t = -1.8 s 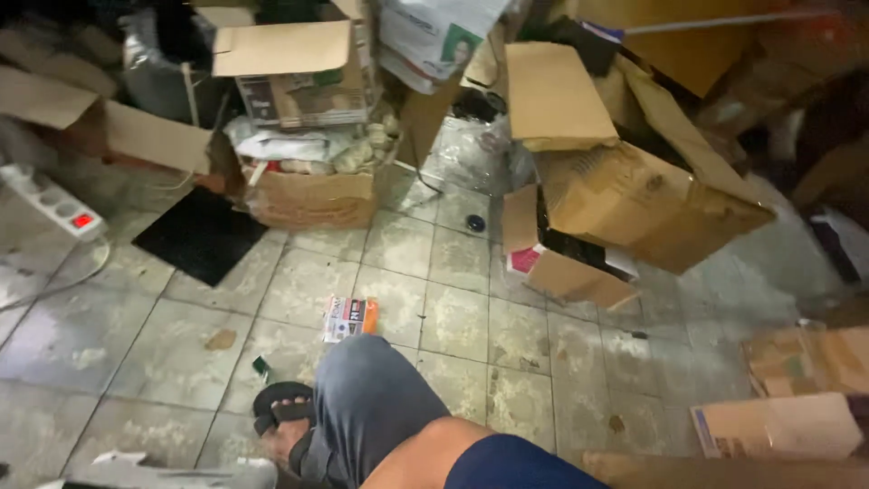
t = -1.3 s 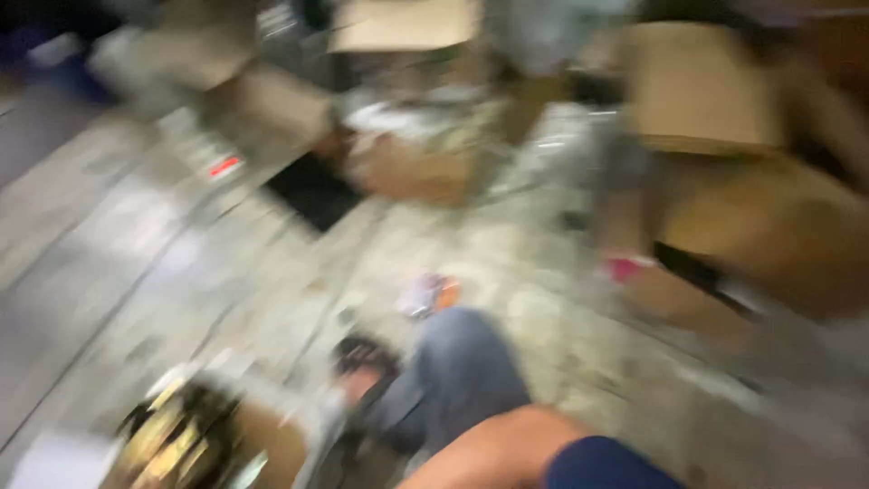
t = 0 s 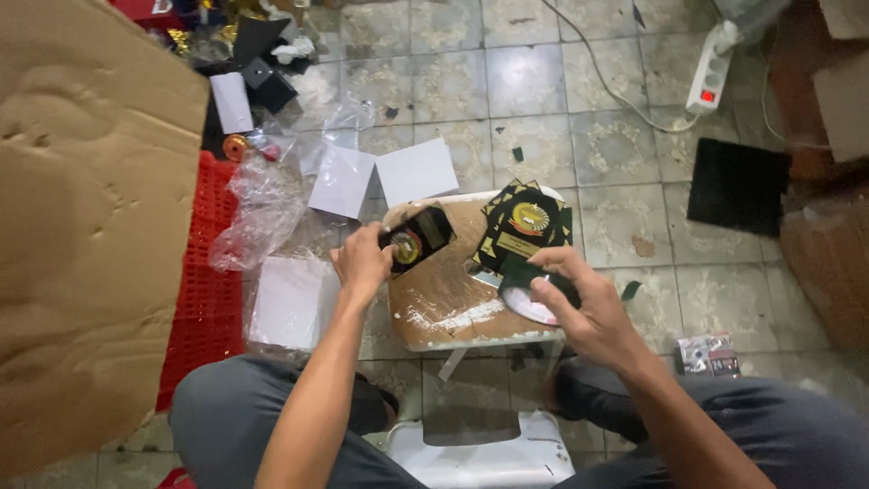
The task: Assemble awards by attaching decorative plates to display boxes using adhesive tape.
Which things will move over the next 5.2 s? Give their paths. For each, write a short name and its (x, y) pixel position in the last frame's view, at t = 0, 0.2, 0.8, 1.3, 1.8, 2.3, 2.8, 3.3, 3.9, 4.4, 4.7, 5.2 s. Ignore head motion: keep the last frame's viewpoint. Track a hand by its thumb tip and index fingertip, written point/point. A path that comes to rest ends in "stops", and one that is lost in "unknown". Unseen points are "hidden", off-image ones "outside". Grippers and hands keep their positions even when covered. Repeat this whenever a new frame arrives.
black and gold award plate: (415, 239) (426, 263) (448, 369) (450, 290) (434, 276) (449, 267) (455, 272) (454, 273) (458, 269) (458, 268) (458, 269) (454, 275)
roll of green foam tape: (538, 293) (556, 243) (482, 298) (501, 260) (537, 278) (493, 307) stops
left hand: (395, 251)/(386, 236) (402, 267)/(405, 268) (380, 346)/(403, 358) (417, 284)/(432, 268) (418, 268)/(425, 257) (431, 255)/(447, 252) (438, 258)/(453, 257) (438, 264)/(453, 258) (438, 264)/(454, 260) (440, 265)/(455, 261) (440, 264)/(455, 264) (453, 266)/(457, 270)
right hand: (534, 284)/(528, 260) (542, 251)/(554, 225) (467, 330)/(462, 276) (477, 269)/(498, 231) (544, 253)/(533, 240) (492, 268)/(489, 255) (492, 266)/(490, 255) (488, 266)/(486, 255) (492, 265)/(490, 256) (491, 265)/(488, 255) (487, 265)/(487, 257) (482, 267)/(482, 259)

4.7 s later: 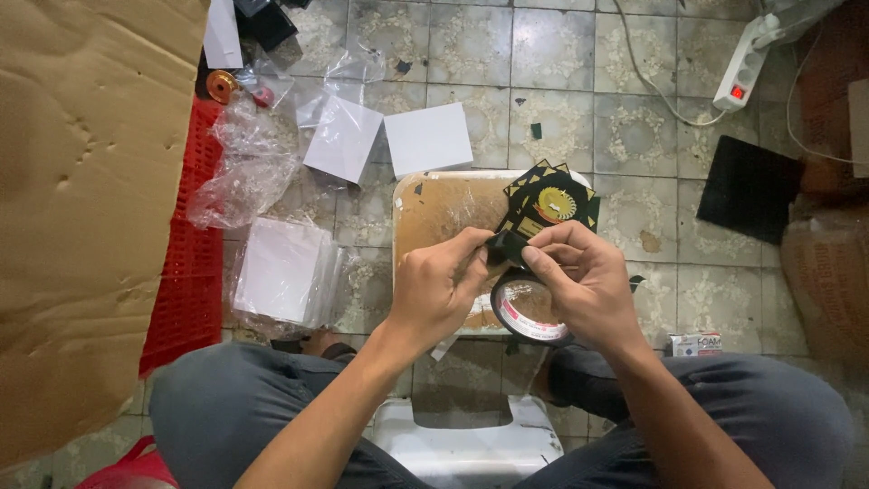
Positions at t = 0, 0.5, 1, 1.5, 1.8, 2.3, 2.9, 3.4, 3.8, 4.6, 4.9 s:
black and gold award plate: (494, 255) (489, 262) (465, 258) (459, 267) (460, 267) (451, 274) (401, 271) (407, 278) stops
roll of green foam tape: (530, 307) (530, 307) (554, 284) (551, 289) (552, 292) (546, 291) (475, 214) (466, 231) stops
metal cutter blade: (514, 272) (514, 272) (514, 272) (514, 272) (514, 272) (514, 272) (514, 272) (514, 272) (512, 279) (464, 279) (462, 281)
left hand: (481, 250)/(496, 251) (497, 253)/(497, 257) (452, 215)/(460, 231) (441, 217)/(450, 234) (440, 218)/(449, 232) (434, 230)/(442, 238) (428, 295)/(428, 301) (431, 310)/(435, 305) (441, 348)/(448, 296) stops
right hand: (527, 254)/(526, 245) (521, 255)/(521, 247) (525, 266)/(539, 243) (531, 269)/(542, 258) (530, 271)/(541, 256) (524, 269)/(529, 252) (488, 254)/(482, 237) (537, 289)/(546, 272) (542, 301)/(535, 286) (502, 301)/(481, 292) (501, 304)/(478, 294)

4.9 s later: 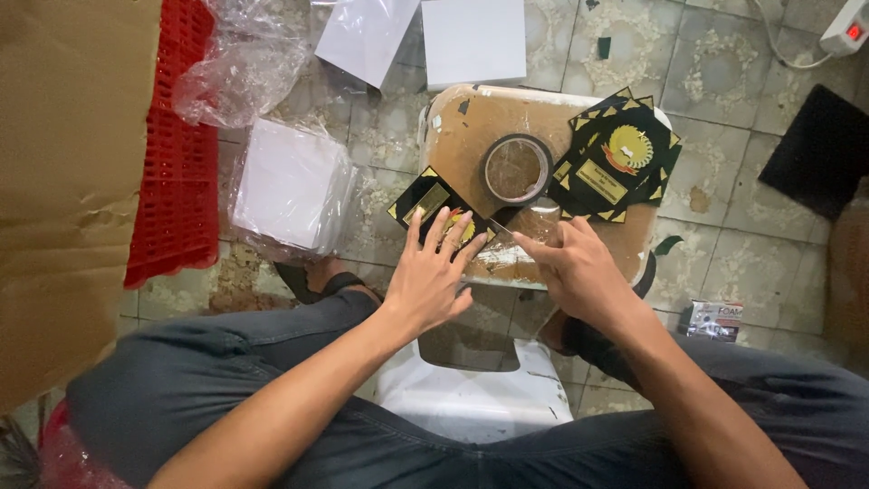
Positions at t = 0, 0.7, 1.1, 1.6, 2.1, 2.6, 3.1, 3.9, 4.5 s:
black and gold award plate: (437, 212) (438, 212) (440, 212) (439, 212) (435, 218) (412, 213) (459, 217) (510, 228) (511, 230)
roll of green foam tape: (517, 168) (517, 168) (517, 168) (517, 168) (507, 173) (589, 210) (623, 219) (578, 295) (577, 295)
metal cutter blade: (504, 228) (504, 231) (510, 238) (538, 245) (548, 255) (561, 268) stops
left hand: (467, 292)/(484, 238) (466, 288)/(485, 236) (466, 287)/(484, 237) (458, 264)/(485, 234) (466, 270)/(482, 242) (447, 233)/(455, 217) (423, 204)/(420, 180) (498, 203)/(520, 199) (498, 205)/(520, 202)
right hand: (542, 258)/(516, 244) (541, 263)/(523, 262) (547, 270)/(526, 262) (576, 258)/(561, 243) (527, 214)/(522, 196) (607, 195)/(590, 177) (617, 204)/(615, 182) (556, 232)/(550, 217) (557, 230)/(552, 216)

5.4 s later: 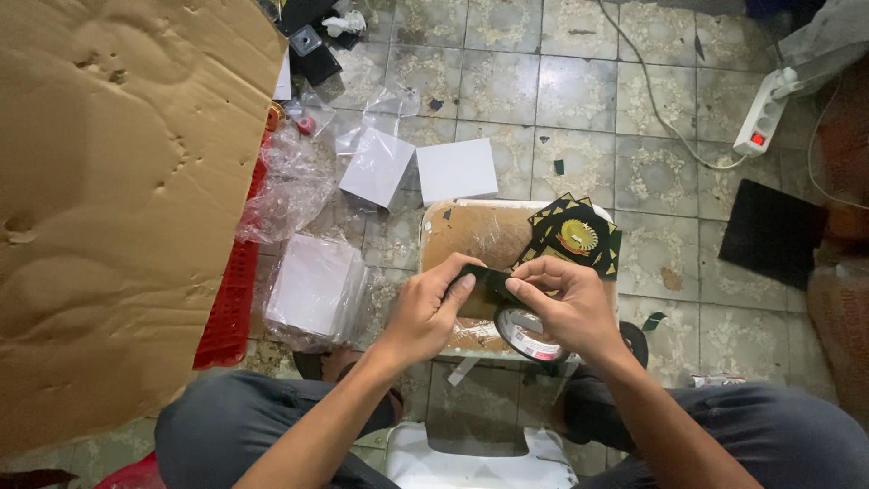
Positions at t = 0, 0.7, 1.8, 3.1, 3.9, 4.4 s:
black and gold award plate: (478, 292) (471, 295) (451, 302) (438, 298) (440, 303) (438, 305)
roll of green foam tape: (531, 331) (524, 324) (555, 307) (508, 249) stops
metal cutter blade: (530, 326) (530, 326) (530, 326) hidden (521, 326) (493, 298)
left hand: (467, 277)/(484, 273) (490, 288)/(491, 272) (438, 271)/(441, 269) (430, 325)/(447, 315) (479, 362)/(473, 307) (483, 361)/(480, 311)
right hand: (513, 289)/(508, 279) (500, 288)/(495, 283) (534, 295)/(542, 285) (516, 287)/(510, 271) (545, 342)/(546, 332) (523, 323)/(503, 305)

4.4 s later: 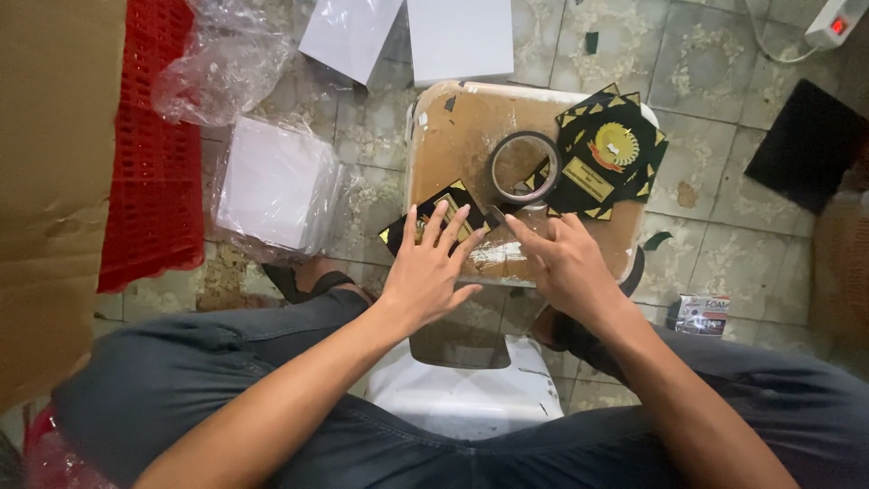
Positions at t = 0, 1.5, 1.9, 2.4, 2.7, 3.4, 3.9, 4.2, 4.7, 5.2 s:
black and gold award plate: (432, 221) (433, 221) (433, 219) (433, 221) (428, 219) (470, 237) stops
roll of green foam tape: (523, 168) (523, 168) (523, 168) (525, 159) (551, 200) (543, 269) stops
metal cutter blade: (500, 217) (502, 236) (515, 240) (529, 249) (542, 258) stops
left hand: (481, 288)/(482, 231) (472, 280)/(482, 232) (454, 267)/(481, 229) (427, 290)/(457, 204) (432, 244)/(446, 194) (471, 211)/(480, 209) (472, 214)/(469, 230) (462, 216)/(466, 232) (467, 215)/(468, 234) (476, 214)/(470, 235)
right hand: (532, 250)/(511, 226) (528, 273)/(517, 270) (545, 256)/(541, 254) (532, 201)/(529, 188) (574, 207)/(550, 164) (524, 228)/(522, 218) stops

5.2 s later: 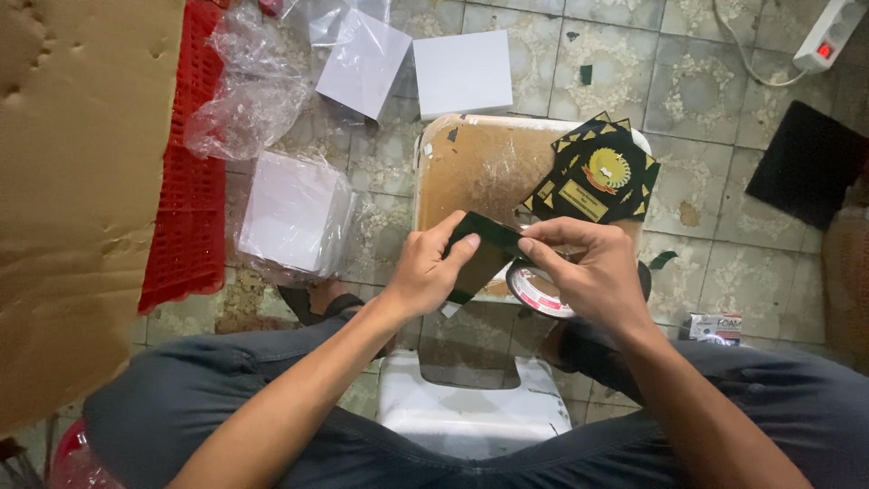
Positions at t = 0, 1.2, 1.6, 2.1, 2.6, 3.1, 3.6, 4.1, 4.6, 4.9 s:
black and gold award plate: (474, 258) (476, 252) (475, 253) (464, 253) (458, 256) (460, 260) (445, 255) (437, 248) stops
roll of green foam tape: (542, 287) (542, 288) (540, 287) (556, 266) (559, 270) (561, 265) (510, 194) (503, 193) stops
metal cutter blade: (536, 271) (536, 271) (536, 271) (536, 271) hidden hidden hidden (522, 269) (490, 241) (487, 243)
left hand: (477, 233)/(471, 253) (489, 235)/(470, 256) (490, 235)/(464, 264) (472, 211)/(459, 247) (465, 213)/(470, 235) (470, 227)/(473, 242) (471, 278)/(484, 269) (459, 276)/(473, 264) (455, 280)/(473, 266) (454, 281)/(475, 267)
right hand: (523, 243)/(519, 233) (525, 244)/(519, 236) (523, 245)/(517, 235) (531, 243)/(540, 214) (535, 250)/(541, 232) (538, 249)/(538, 233) (535, 229)/(534, 214) (540, 285)/(543, 274) (516, 260)/(494, 248) (514, 263)/(491, 250)

